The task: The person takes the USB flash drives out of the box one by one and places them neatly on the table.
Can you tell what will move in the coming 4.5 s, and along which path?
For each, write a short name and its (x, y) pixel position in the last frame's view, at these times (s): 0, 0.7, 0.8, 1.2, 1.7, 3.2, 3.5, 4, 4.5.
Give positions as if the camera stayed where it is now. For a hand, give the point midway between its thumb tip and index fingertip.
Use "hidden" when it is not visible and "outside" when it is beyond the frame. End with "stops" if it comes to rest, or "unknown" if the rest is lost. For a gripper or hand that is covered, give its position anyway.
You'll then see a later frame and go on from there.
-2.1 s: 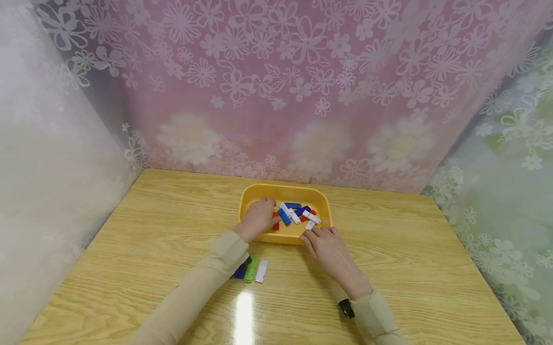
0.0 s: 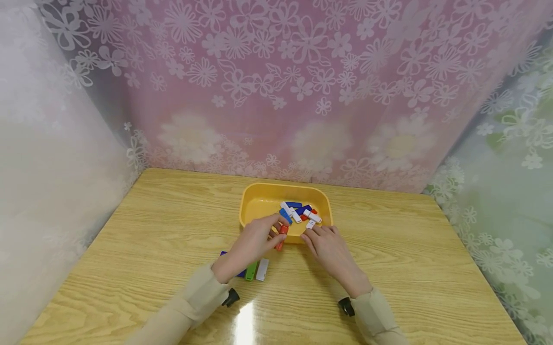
red USB flash drive: (282, 237) (280, 267) (281, 269) (278, 271) (273, 271) stops
left hand: (294, 232) (291, 264) (292, 265) (288, 267) (286, 269) (275, 232) stops
right hand: (310, 238) (309, 238) (309, 238) (309, 239) (309, 238) (309, 239) (309, 238) (309, 239) (315, 213)

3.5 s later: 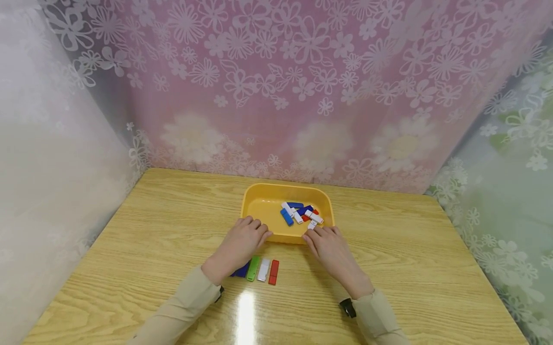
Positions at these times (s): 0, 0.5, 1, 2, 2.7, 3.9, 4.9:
white USB flash drive: (314, 217) (314, 217) (314, 217) (307, 213) (303, 221) (286, 271) (283, 273)
right hand: (311, 239) (311, 239) (316, 214) (307, 211) (306, 216) (289, 268) (294, 255)

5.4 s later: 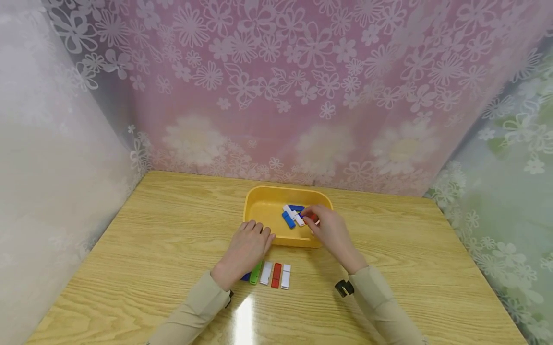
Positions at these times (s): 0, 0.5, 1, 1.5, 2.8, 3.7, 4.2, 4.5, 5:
light blue USB flash drive: (289, 220) (287, 219) (289, 219) (299, 208) (301, 265) (295, 277) stops
right hand: (308, 217) (292, 215) (294, 221) (301, 205) (305, 259) (300, 269) (305, 256) (308, 237) (303, 209)

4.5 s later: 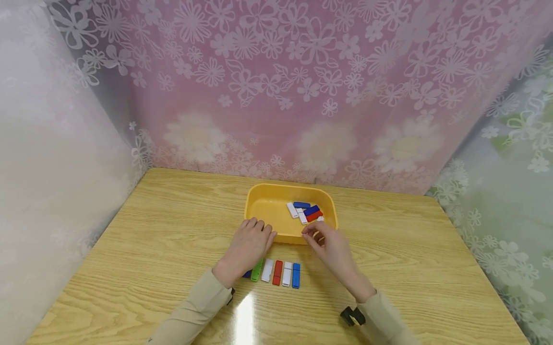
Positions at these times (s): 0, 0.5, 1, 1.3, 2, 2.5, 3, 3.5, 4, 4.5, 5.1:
white USB flash drive: (292, 210) (292, 210) (291, 208) (288, 210) (288, 210) (292, 206) (302, 219) (306, 249) (307, 271) (305, 276) (304, 276)
right hand: (310, 235) (304, 207) (295, 208) (293, 210) (292, 209) (295, 203) (306, 214) (309, 243) (311, 264) (310, 269) (312, 258)

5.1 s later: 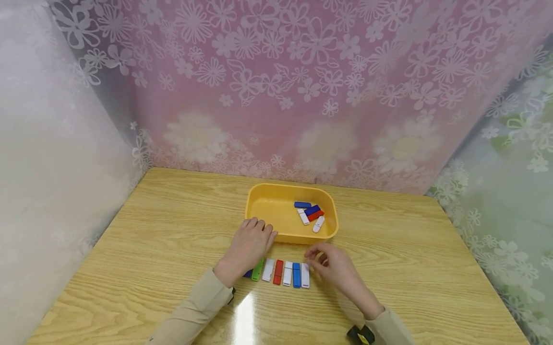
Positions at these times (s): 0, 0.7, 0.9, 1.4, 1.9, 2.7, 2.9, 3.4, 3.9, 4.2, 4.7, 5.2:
white USB flash drive: (303, 217) (303, 217) (303, 217) (301, 214) (298, 214) (302, 204) (307, 207) (318, 234) (314, 265) (315, 271) stops
right hand: (312, 258) (314, 215) (311, 211) (304, 213) (300, 213) (304, 201) (309, 203) (322, 228) (320, 259) (320, 265) (320, 266) (320, 250)

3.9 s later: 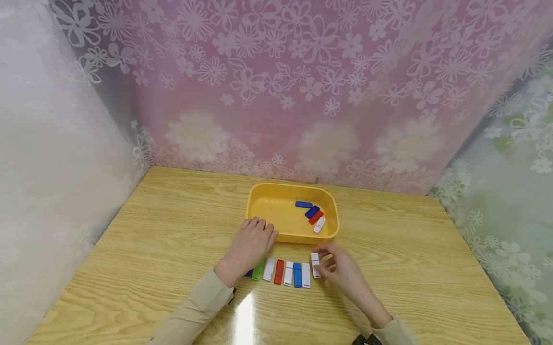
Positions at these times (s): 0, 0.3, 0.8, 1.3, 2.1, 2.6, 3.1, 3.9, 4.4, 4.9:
rounded white USB flash drive: (320, 224) (320, 224) (320, 224) (320, 224) (320, 224) (316, 226) (312, 221) (317, 211) (328, 227) (327, 267)
right hand: (321, 259) (321, 265) (321, 266) (321, 250) (321, 223) (321, 227) (314, 221) (317, 207) (329, 221) (328, 257)

